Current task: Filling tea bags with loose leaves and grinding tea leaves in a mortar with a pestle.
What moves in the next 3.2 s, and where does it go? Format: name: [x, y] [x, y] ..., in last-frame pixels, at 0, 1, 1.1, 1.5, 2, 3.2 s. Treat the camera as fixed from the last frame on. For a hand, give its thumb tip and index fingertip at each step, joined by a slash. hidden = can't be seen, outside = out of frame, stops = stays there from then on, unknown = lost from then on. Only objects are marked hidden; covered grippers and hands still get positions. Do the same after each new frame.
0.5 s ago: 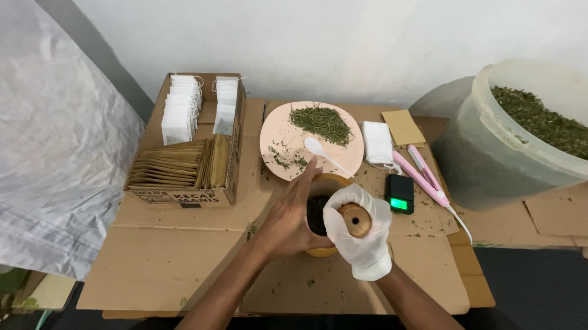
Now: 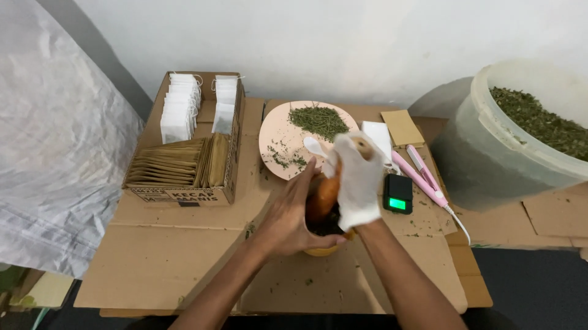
wooden pestle: [334, 182] [334, 181] [342, 189] [352, 187] [350, 191] [343, 195]
right hand: [336, 139]/[339, 146] [329, 146]/[328, 154] [345, 150]/[348, 159] [354, 152]/[352, 155] [336, 159]/[339, 165] [340, 156]/[338, 155]

